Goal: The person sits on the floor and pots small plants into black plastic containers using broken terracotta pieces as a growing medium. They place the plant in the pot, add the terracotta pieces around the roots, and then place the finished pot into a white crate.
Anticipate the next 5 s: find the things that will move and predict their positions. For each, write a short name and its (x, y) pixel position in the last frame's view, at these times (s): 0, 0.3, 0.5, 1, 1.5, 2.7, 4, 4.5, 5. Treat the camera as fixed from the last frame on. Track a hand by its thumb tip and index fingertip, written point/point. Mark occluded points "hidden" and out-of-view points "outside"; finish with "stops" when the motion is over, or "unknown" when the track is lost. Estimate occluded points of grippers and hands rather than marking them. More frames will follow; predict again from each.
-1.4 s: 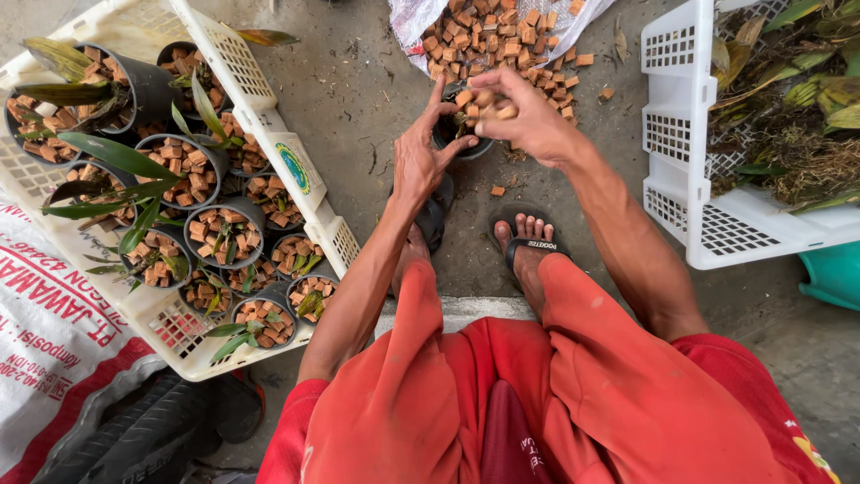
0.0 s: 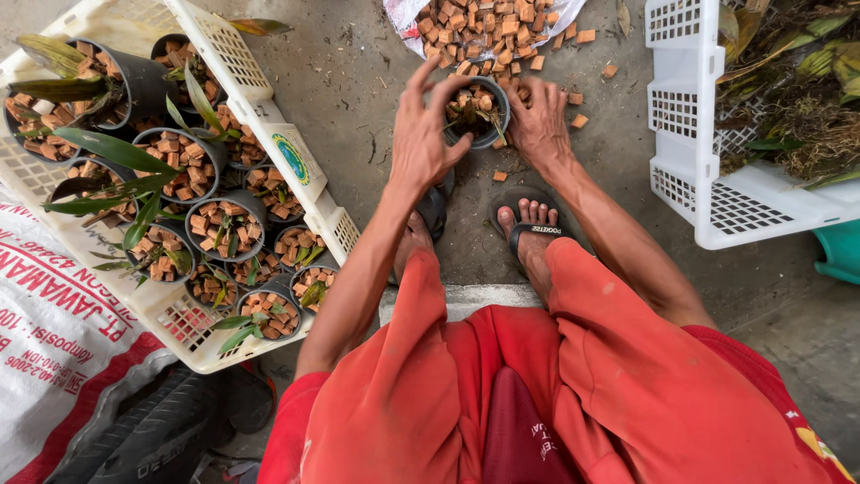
handful of terracotta pieces: hidden hidden (534, 84) (497, 117) hidden hidden hidden hidden hidden
handful of terracotta pieces: hidden hidden hidden hidden hidden (528, 124) (498, 116) (490, 107) hidden
left hand: (470, 135)/(459, 80) (484, 121)/(488, 96) (469, 106)/(460, 90) (471, 107)/(452, 91) (465, 117)/(451, 96) (449, 125)/(445, 133) (480, 102)/(467, 93) (477, 103)/(464, 94) (481, 110)/(467, 99)
right hand: (514, 110)/(510, 83) (521, 89)/(525, 81) (537, 85)/(541, 80) (506, 127)/(503, 98) (520, 140)/(500, 118) (545, 114)/(556, 96) (490, 133)/(492, 99) (505, 134)/(495, 109) (512, 135)/(494, 107)

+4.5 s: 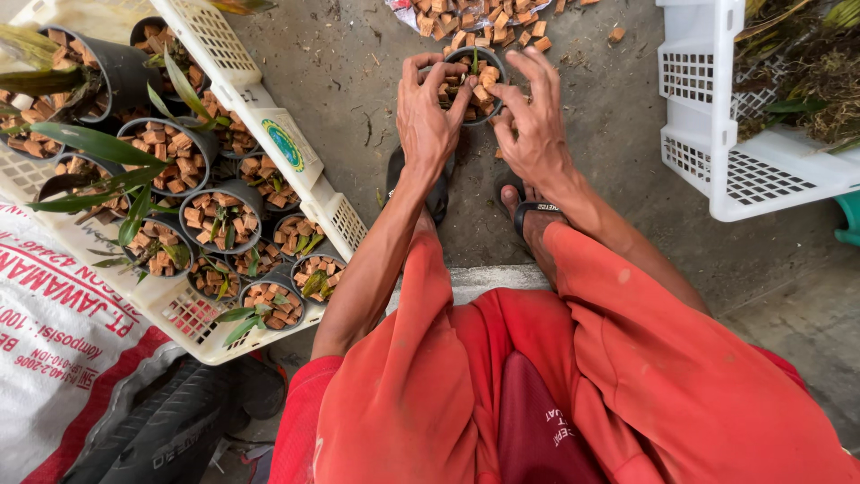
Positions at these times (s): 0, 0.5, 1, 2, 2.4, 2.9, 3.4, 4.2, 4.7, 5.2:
small bunch of terracotta pieces: hidden hidden hidden (519, 48) (494, 51) hidden hidden hidden hidden hidden
left hand: (472, 81)/(458, 72) (476, 89)/(461, 77) (479, 114)/(463, 67) (493, 76)/(475, 61) (497, 81)/(475, 63) (497, 86)/(476, 71) (470, 107)/(459, 79) (468, 104)/(463, 89) (466, 107)/(458, 92) (468, 108)/(459, 67)
right hand: (504, 113)/(492, 87) (512, 113)/(492, 84) (542, 65)/(558, 33) (512, 63)/(511, 44) (501, 66)/(501, 58) (516, 62)/(502, 65) (512, 53)/(499, 23) (511, 50)/(506, 33) (494, 51)/(479, 51) (516, 68)/(491, 71)

